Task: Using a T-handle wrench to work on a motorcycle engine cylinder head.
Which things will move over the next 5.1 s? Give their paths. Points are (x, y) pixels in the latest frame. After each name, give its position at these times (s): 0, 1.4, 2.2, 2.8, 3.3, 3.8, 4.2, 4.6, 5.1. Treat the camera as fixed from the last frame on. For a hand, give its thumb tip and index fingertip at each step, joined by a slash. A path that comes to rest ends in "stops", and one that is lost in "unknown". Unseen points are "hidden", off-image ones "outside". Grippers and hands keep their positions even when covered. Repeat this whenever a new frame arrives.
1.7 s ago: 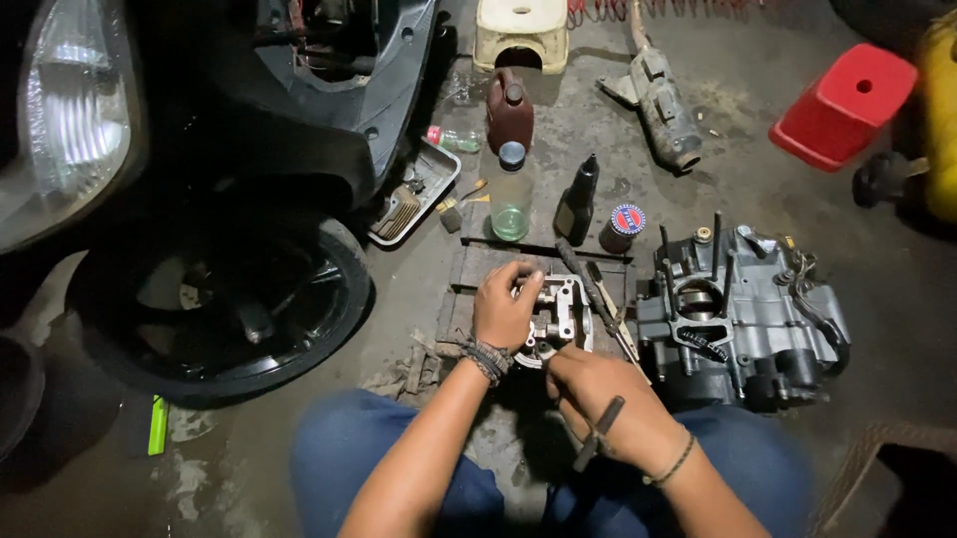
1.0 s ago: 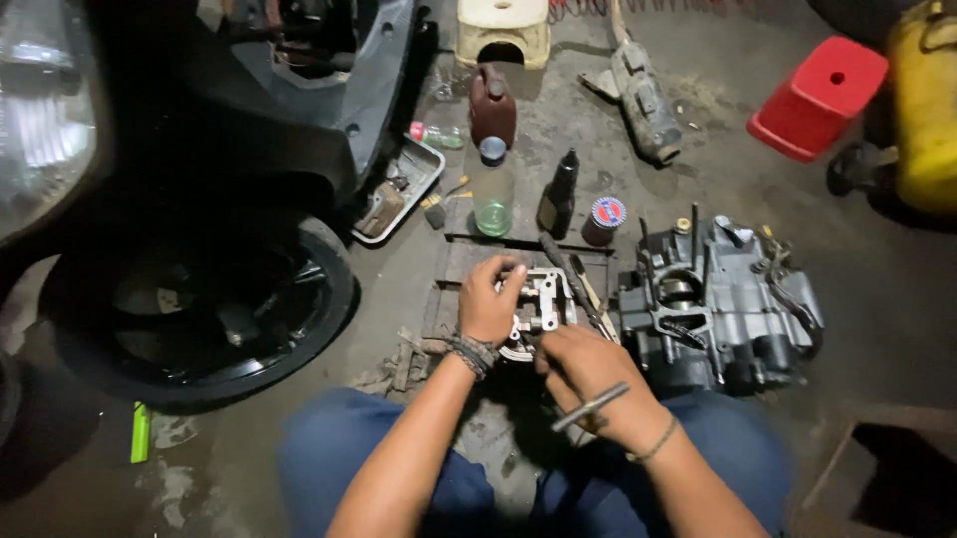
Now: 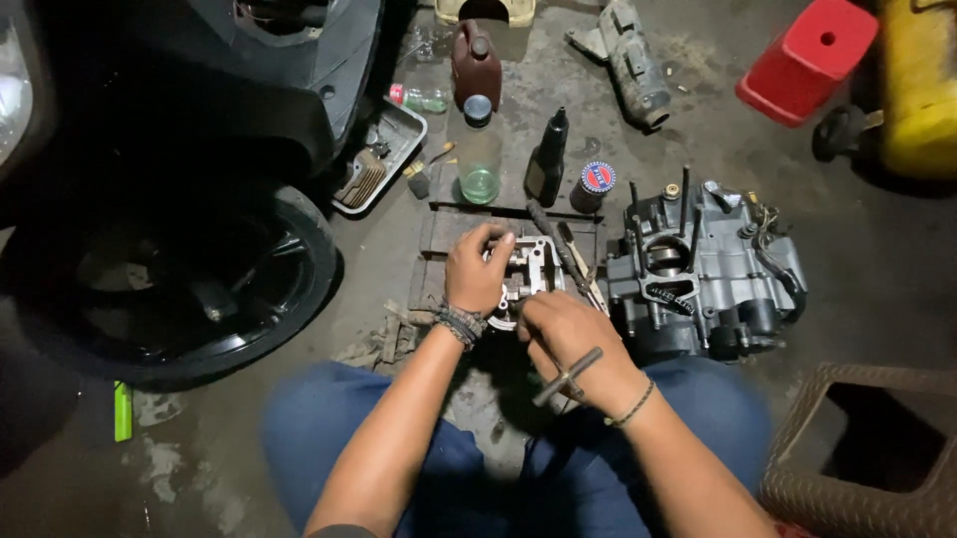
T-handle wrench: (556, 366) (581, 355) (570, 353) (587, 340) (586, 337) (589, 341) (596, 335) (580, 337) (572, 356)
right hand: (536, 340)/(533, 343) (547, 327)/(547, 340) (547, 333)/(541, 341) (557, 330)/(557, 339) (549, 325)/(553, 336) (557, 326)/(562, 341) (573, 326)/(569, 332) (564, 328)/(565, 337) (555, 339)/(553, 343)

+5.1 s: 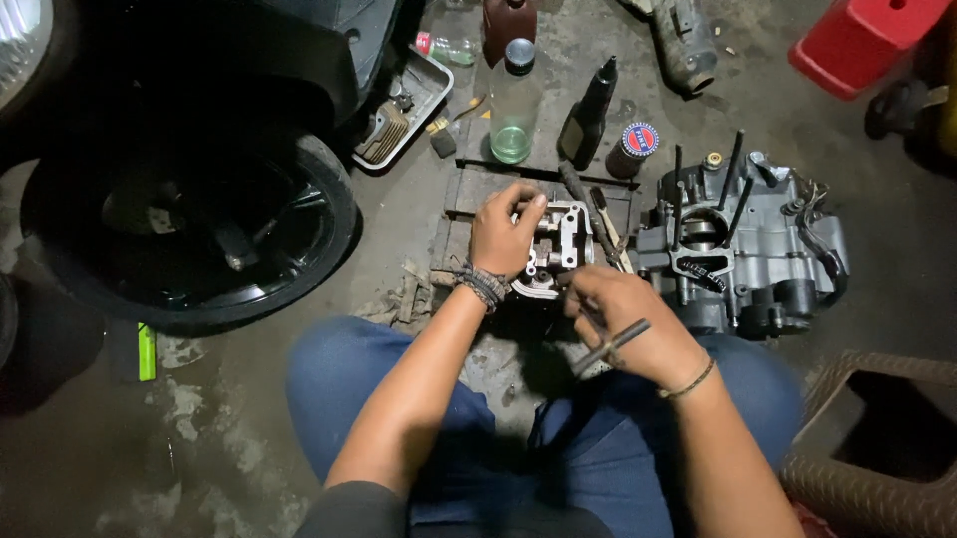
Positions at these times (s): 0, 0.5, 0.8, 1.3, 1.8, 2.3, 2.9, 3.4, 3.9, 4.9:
T-handle wrench: (601, 333) (619, 334) (596, 349) (589, 355) (592, 341) (599, 342) (667, 329) (669, 274) (610, 287) (627, 226)
right hand: (584, 315)/(582, 319) (594, 314)/(592, 326) (584, 329)/(574, 318) (564, 329)/(576, 333) (562, 307)/(566, 310) (564, 308)/(566, 313) (609, 301)/(604, 315) (629, 258)/(615, 259) (574, 259)/(564, 260) (590, 197)/(580, 206)

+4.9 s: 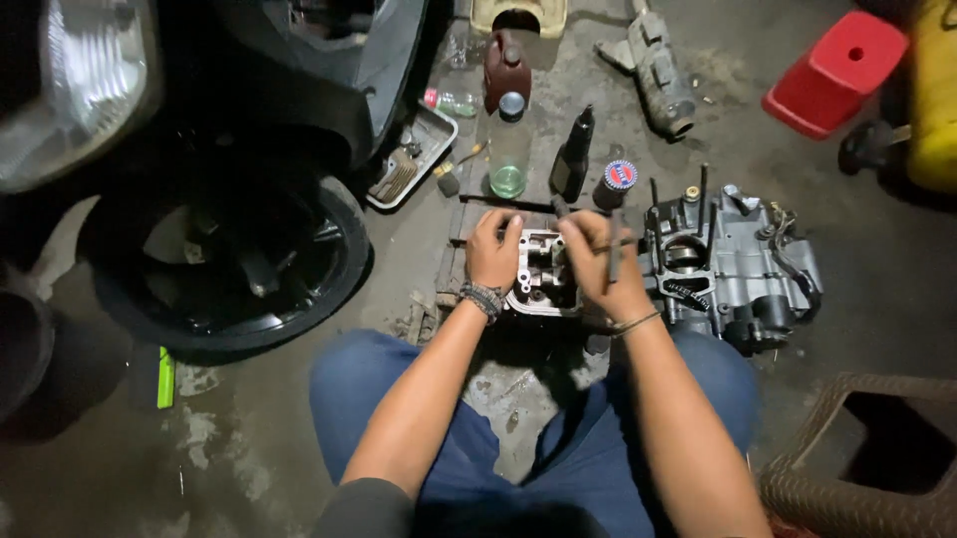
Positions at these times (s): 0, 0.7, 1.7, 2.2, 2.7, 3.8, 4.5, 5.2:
T-handle wrench: (603, 247) (703, 233) (664, 248) (655, 251) (665, 257) (629, 315) (631, 337) (639, 321)
left hand: (517, 219)/(522, 223) (438, 205)/(463, 212) (445, 214)/(476, 221) (449, 217)/(477, 224) (520, 270)/(506, 254) (527, 273)/(508, 272) (533, 280)/(498, 259) (539, 297)/(498, 241)
right hand: (570, 223)/(562, 231) (777, 225)/(731, 227) (695, 209)/(663, 225) (664, 212)/(643, 231) (680, 217)/(652, 234) (590, 284)/(590, 291) (597, 299)/(583, 282) (605, 290)/(593, 282)

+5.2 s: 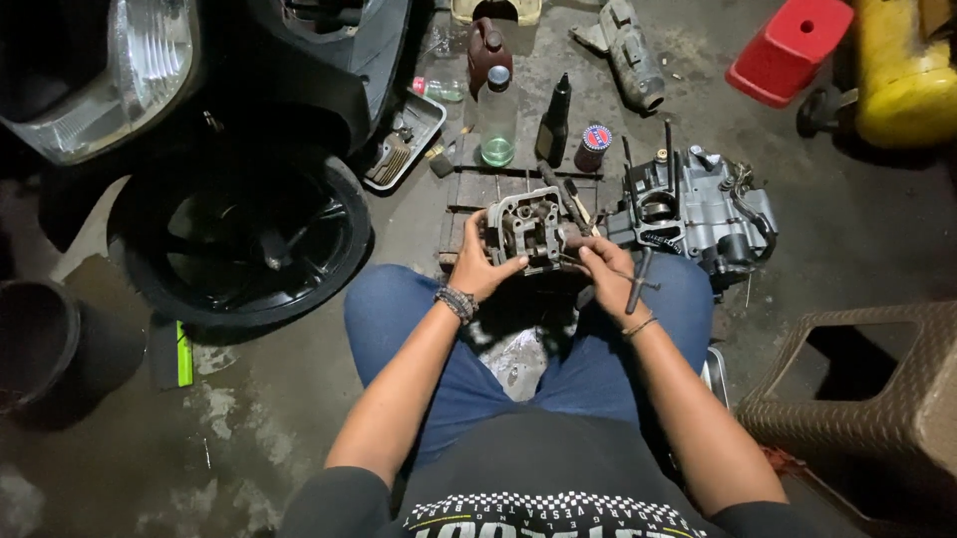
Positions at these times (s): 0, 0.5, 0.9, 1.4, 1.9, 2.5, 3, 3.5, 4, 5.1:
T-handle wrench: (619, 275) (613, 323) (590, 311) (607, 292) (598, 262) (600, 274) (606, 245) (602, 188) (611, 183) (613, 161)
left hand: (526, 256)/(486, 208) (527, 260)/(486, 211) (528, 266)/(490, 212) (531, 271)/(493, 213) (537, 282)/(501, 216) (533, 280)/(498, 216) (535, 281)/(498, 218) (532, 277)/(494, 215) (527, 268)/(502, 203) (542, 191)/(530, 185)
right hand: (587, 248)/(575, 243) (598, 274)/(585, 264) (564, 267)/(549, 261) (581, 255)/(566, 250) (579, 233)/(563, 222) (573, 232)/(562, 226) (581, 209)/(569, 206) (575, 168)/(565, 166) (562, 175)/(561, 176) (576, 147)/(568, 147)

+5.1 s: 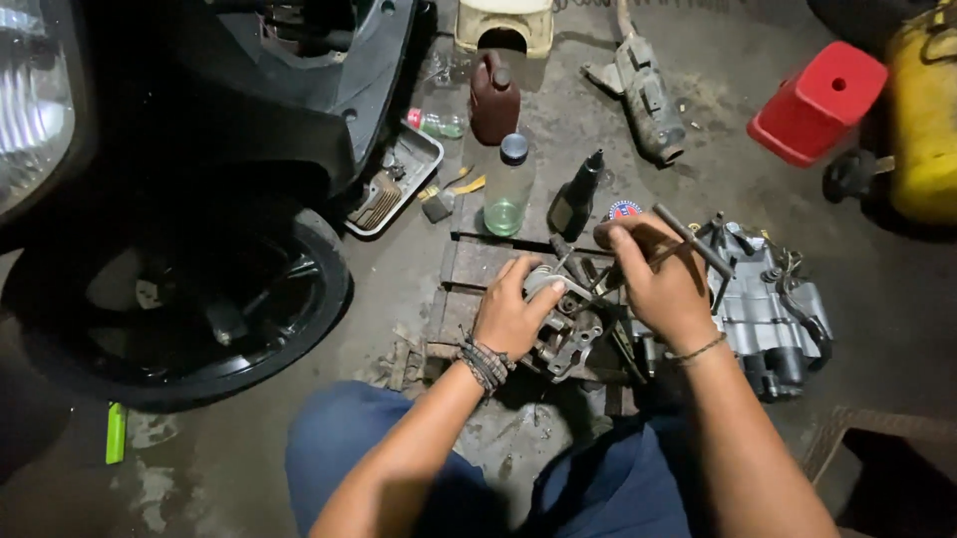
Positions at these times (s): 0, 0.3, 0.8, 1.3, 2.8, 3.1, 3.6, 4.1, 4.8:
T-handle wrench: (658, 259) (675, 279) (690, 278) (665, 333) (655, 333) (651, 338) (642, 358) (648, 350) (663, 344)
right hand: (610, 237)/(598, 232) (616, 253)/(602, 245) (643, 247)/(620, 243) (616, 277)/(602, 273) (605, 286)/(589, 291) (601, 281)/(585, 280) (593, 289)/(585, 289) (600, 286)/(587, 286) (600, 286)/(592, 283)

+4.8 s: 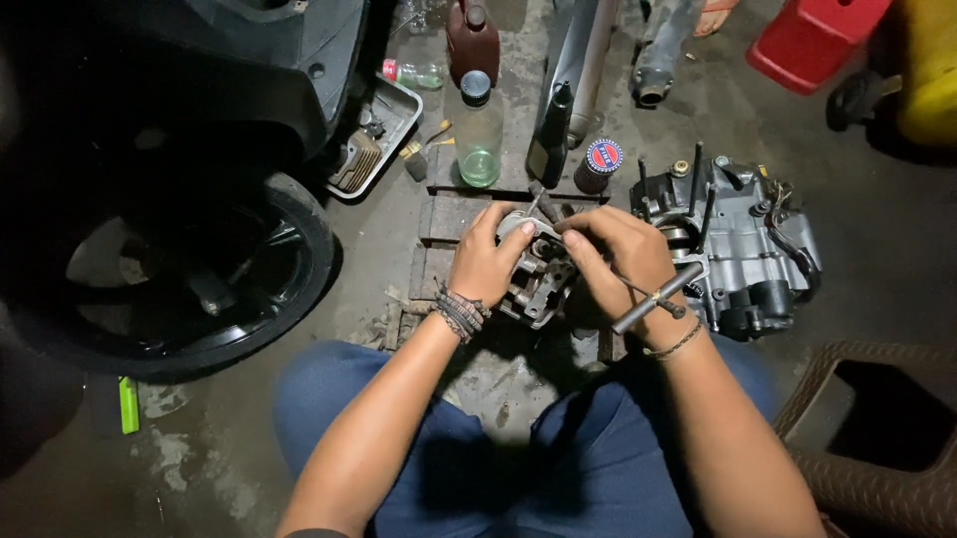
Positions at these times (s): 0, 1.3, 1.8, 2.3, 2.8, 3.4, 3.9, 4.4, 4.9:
right hand: (569, 232)/(563, 230) (561, 260)/(563, 257) (580, 260)/(573, 250) (586, 254)/(573, 251) (582, 240)/(567, 234) (574, 228)/(556, 221) (574, 227)/(559, 221) stops

